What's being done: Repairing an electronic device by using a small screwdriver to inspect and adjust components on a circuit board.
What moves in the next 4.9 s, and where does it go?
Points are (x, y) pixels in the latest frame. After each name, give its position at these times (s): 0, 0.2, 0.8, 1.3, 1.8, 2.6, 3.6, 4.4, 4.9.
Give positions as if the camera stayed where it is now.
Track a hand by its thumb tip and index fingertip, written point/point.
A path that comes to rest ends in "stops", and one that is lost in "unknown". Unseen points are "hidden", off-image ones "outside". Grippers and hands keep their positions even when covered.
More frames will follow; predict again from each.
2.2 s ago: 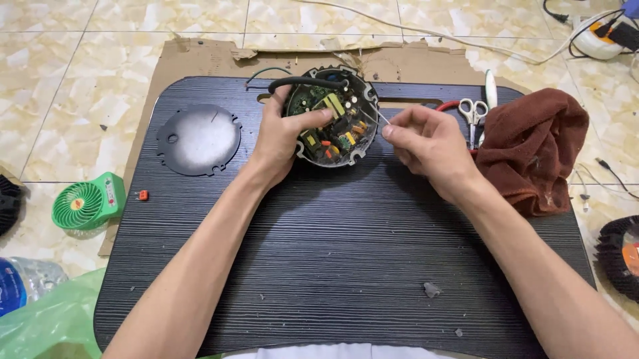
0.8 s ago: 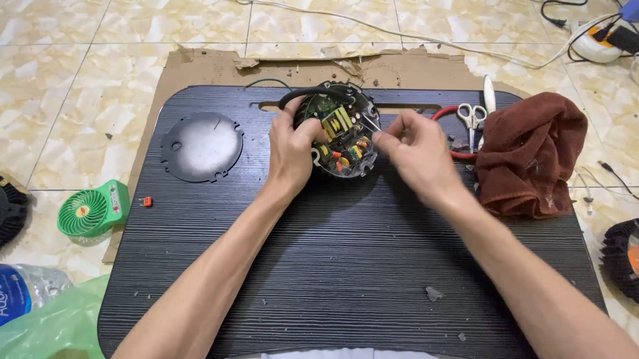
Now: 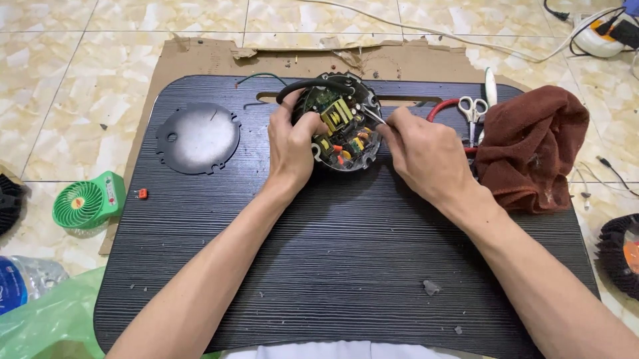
metal tweezers: (385, 126) (385, 126) (384, 125) (382, 121) (409, 115) (391, 125) (380, 129) (407, 108) (394, 133)
left hand: (316, 121)/(315, 89) (316, 123)/(319, 90) (314, 128)/(318, 94) (314, 126)/(316, 91) (308, 130)/(302, 86) (323, 134)/(315, 79) (323, 129)/(298, 94) (309, 133)/(315, 97) (325, 113)/(331, 87)
right hand: (383, 129)/(390, 128) (383, 127)/(388, 129) (384, 124)/(389, 129) (379, 119)/(388, 128) (403, 122)/(403, 125) (388, 130)/(395, 140) (373, 128)/(379, 137) (404, 107)/(409, 116) (395, 144)/(402, 140)

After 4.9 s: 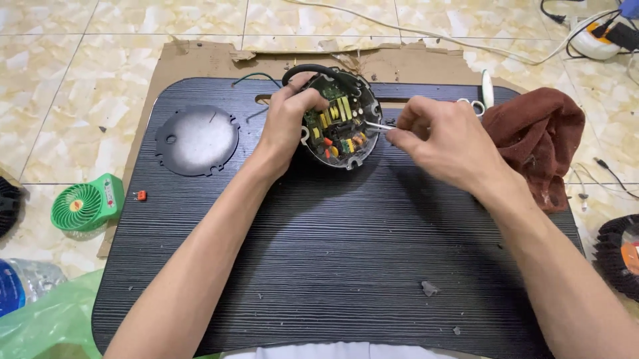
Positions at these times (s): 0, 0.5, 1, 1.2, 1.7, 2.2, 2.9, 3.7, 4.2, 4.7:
left hand: (325, 107)/(332, 81) (333, 121)/(317, 77) (333, 118)/(321, 75) (333, 118)/(319, 74) (321, 120)/(318, 81) (332, 122)/(318, 73) (329, 127)/(322, 78) (330, 123)/(318, 76) stops
right hand: (395, 139)/(403, 135) (396, 129)/(402, 125) (387, 131)/(399, 127) (384, 132)/(398, 133) (380, 132)/(392, 138) (386, 130)/(395, 131) (393, 124)/(400, 133) (402, 128)/(410, 128) (395, 128)/(401, 122) (385, 128)/(391, 131)

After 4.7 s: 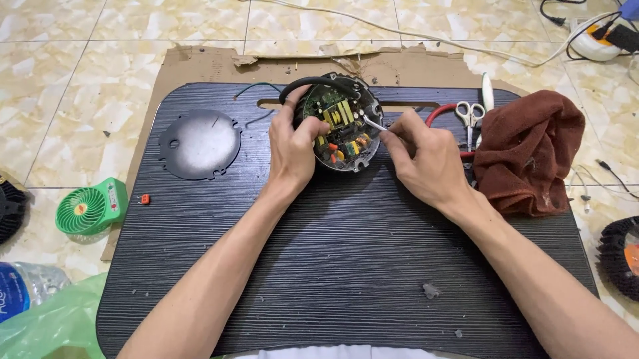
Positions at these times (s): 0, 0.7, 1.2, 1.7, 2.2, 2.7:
round metal housing with circuit board and cable: (339, 123) (340, 122) (339, 123) (329, 115) (333, 120) (338, 125)
metal tweezers: (388, 133) (385, 132) (387, 135) (411, 115) (385, 131) (388, 140)
left hand: (328, 128)/(314, 86) (322, 128)/(320, 88) (319, 129)/(314, 88) (313, 117)/(293, 83) (319, 120)/(299, 82) (318, 132)/(314, 83)
right hand: (383, 135)/(389, 137) (382, 131)/(390, 134) (382, 136)/(393, 142) (406, 116)/(414, 117) (384, 126)/(385, 139) (383, 128)/(389, 141)

